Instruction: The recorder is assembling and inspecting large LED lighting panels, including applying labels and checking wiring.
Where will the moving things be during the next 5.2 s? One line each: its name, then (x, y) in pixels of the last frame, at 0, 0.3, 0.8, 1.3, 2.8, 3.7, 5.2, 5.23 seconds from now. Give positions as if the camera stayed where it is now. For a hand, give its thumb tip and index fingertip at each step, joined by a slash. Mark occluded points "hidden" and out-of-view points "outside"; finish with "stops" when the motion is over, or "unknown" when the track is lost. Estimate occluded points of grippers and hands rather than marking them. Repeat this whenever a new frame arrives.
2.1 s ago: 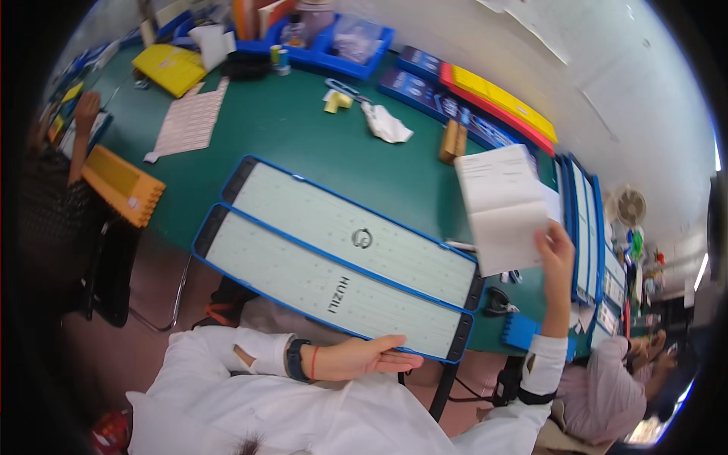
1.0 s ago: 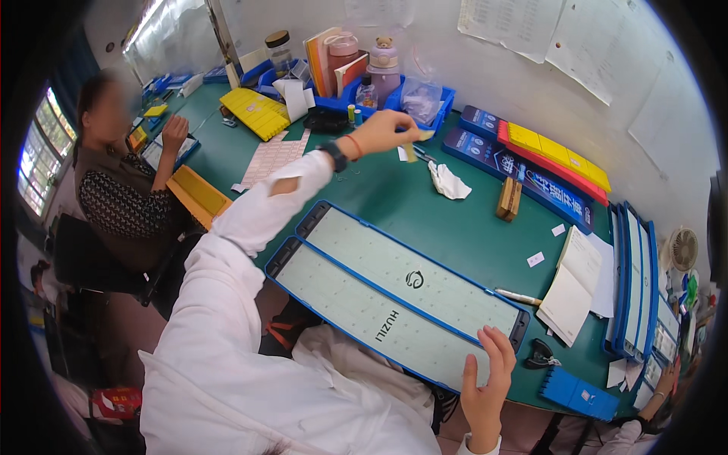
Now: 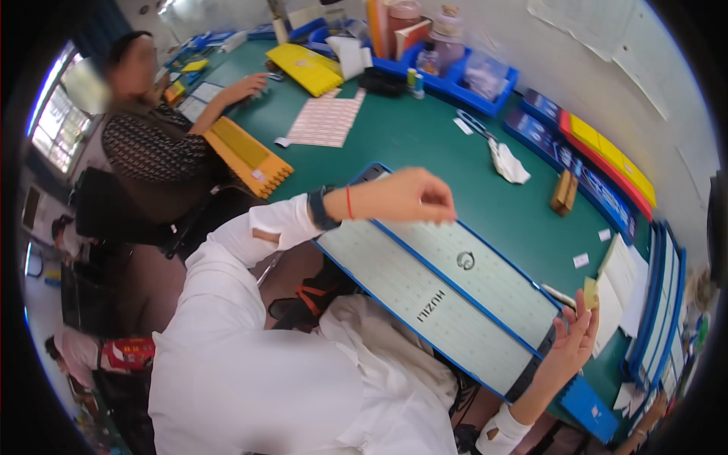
yellow backing paper scrap: (590, 292) (585, 305) (570, 326) stops
strip of red-bordered labels: (358, 98) (358, 98) (354, 106) (471, 260) (462, 322) (470, 304) stops
left hand: (451, 222)/(446, 222) (356, 112)/(342, 108) (355, 115)/(354, 116) (446, 301)/(452, 277) (459, 399)/(461, 371) (455, 318)/(479, 321) (462, 354)/(470, 332) (461, 354)/(469, 333)
right hand: (592, 313)/(593, 297) (555, 315)/(571, 295) (551, 342)/(569, 322) (438, 330)/(462, 307) (470, 386)/(484, 384) (451, 368)/(454, 370) (464, 359)/(484, 352) (462, 359)/(483, 352)

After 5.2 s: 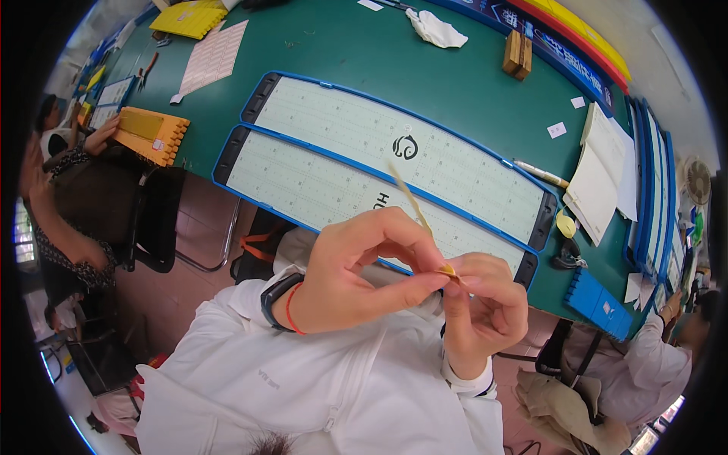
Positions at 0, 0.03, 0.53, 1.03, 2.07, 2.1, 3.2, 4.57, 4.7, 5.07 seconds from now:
strip of red-bordered labels: (419, 216) (415, 219) (436, 239) (436, 243) (483, 198) (483, 207) (380, 36) (356, 41) stops
left hand: (428, 284)/(430, 253) (427, 284)/(429, 255) (413, 278)/(389, 279) (399, 299)/(385, 307) (390, 272)/(460, 249) (389, 272)/(460, 248) (353, 59)/(378, 21) (218, 148)/(220, 143) (220, 150)/(222, 145) (224, 151)/(225, 151)
right hand: (436, 285)/(459, 276) (434, 286)/(458, 276) (423, 290)/(455, 285) (416, 307)/(442, 305) (426, 300)/(453, 287) (427, 300)/(455, 286) (426, 286)/(436, 289) (468, 247)/(470, 231) stops

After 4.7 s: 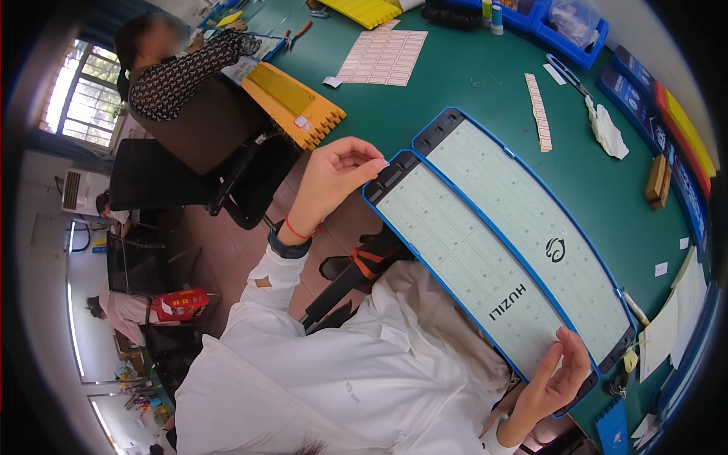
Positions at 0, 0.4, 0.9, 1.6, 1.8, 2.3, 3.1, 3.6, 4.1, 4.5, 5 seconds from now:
white and tan pen: (636, 308) (636, 308) (636, 308) (636, 308) (636, 308) (636, 308) (637, 307) (621, 205) (429, 137) (426, 141) (423, 144)
left hand: (376, 162)/(378, 157) (378, 163)/(377, 163) (380, 167)/(379, 166) (387, 169)/(380, 166) (387, 169)/(380, 167) (377, 166)/(381, 156) (387, 217)/(392, 190) (415, 232)/(417, 209) (422, 243)/(427, 222) (412, 245)/(421, 225) (414, 243)/(420, 224)

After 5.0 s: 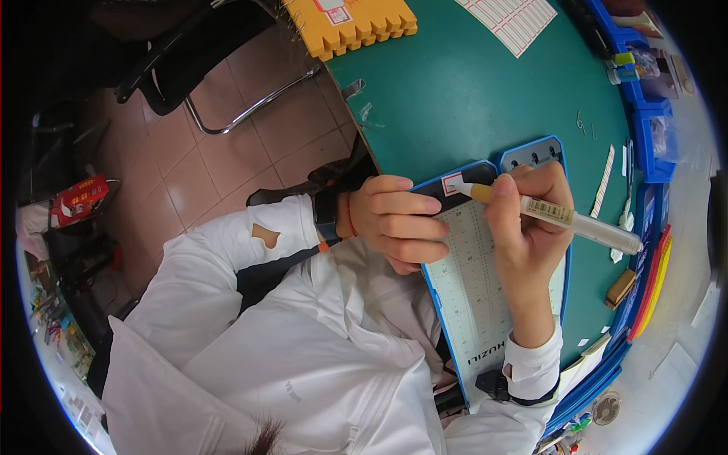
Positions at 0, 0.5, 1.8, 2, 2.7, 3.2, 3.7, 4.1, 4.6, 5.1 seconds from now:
white and tan pen: (548, 213) (550, 211) (551, 210) (551, 208) (555, 211) (655, 235) (613, 327) (577, 339) stops
blue-framed hinged HUZILI panel: (506, 276) (506, 276) (506, 276) (506, 276) (506, 276) (506, 276) (506, 276) (506, 276) (500, 261) (507, 277)
left hand: (423, 264)/(443, 249) (423, 260)/(442, 250) (423, 260)/(441, 250) (421, 260)/(442, 248) (422, 257)/(442, 248) (415, 254)/(437, 242) (419, 235)/(440, 219) (403, 249)/(415, 245) (425, 343)/(439, 343) (407, 324)/(422, 323)
right hand: (488, 181)/(503, 203) (488, 179)/(504, 202) (490, 178)/(504, 201) (492, 175)/(506, 199) (492, 175)/(507, 199) (661, 211)/(639, 209) (605, 339)/(608, 337) (562, 355)/(584, 347) (502, 345)/(534, 326) (512, 354)/(531, 334)

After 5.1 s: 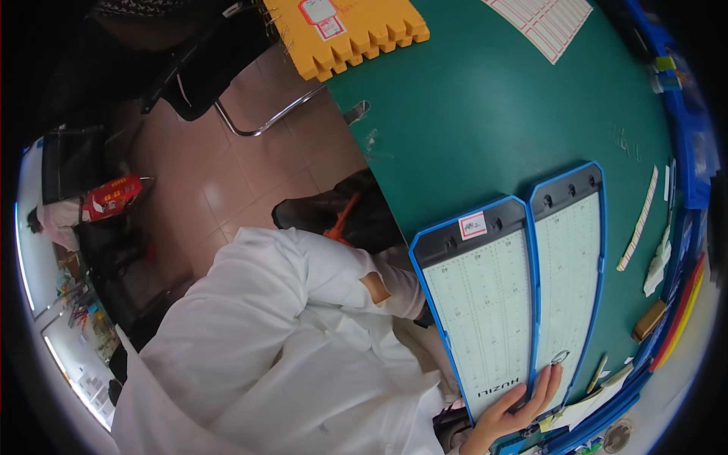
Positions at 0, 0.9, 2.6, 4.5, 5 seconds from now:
left hand: (428, 342)/(444, 342) (452, 365)/(466, 363) (455, 368)/(468, 365) (442, 421)/(461, 419) (478, 400)/(495, 407)

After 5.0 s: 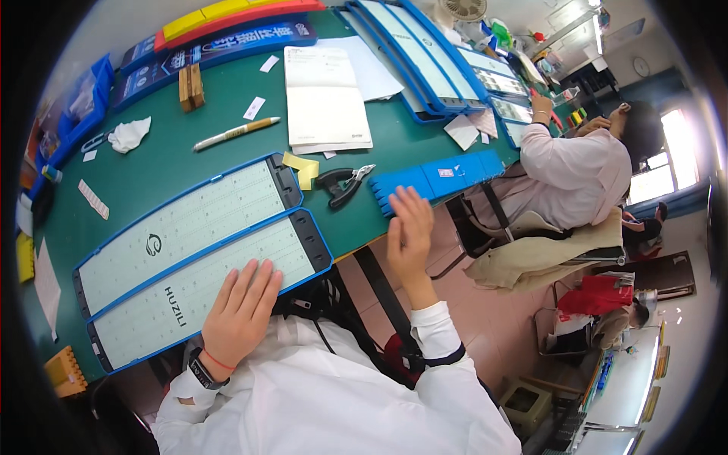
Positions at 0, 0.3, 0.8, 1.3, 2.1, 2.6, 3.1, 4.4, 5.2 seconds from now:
blue notched foam board: (438, 179) (438, 179) (442, 188) (494, 242) (444, 206) (438, 198) (426, 199) (440, 213) (384, 258)
left hand: (263, 298)/(273, 274) (264, 301)/(275, 278) (264, 297)/(275, 271) (360, 258)/(365, 232) (366, 257)/(373, 249) unknown
right hand: (394, 221)/(393, 197) (474, 191)/(487, 179) (492, 167)/(505, 172) (524, 212)/(508, 204) (497, 180)/(491, 174) (489, 215)/(490, 209) (472, 207)/(475, 196) (460, 214)/(461, 215) (271, 198)/(276, 197)

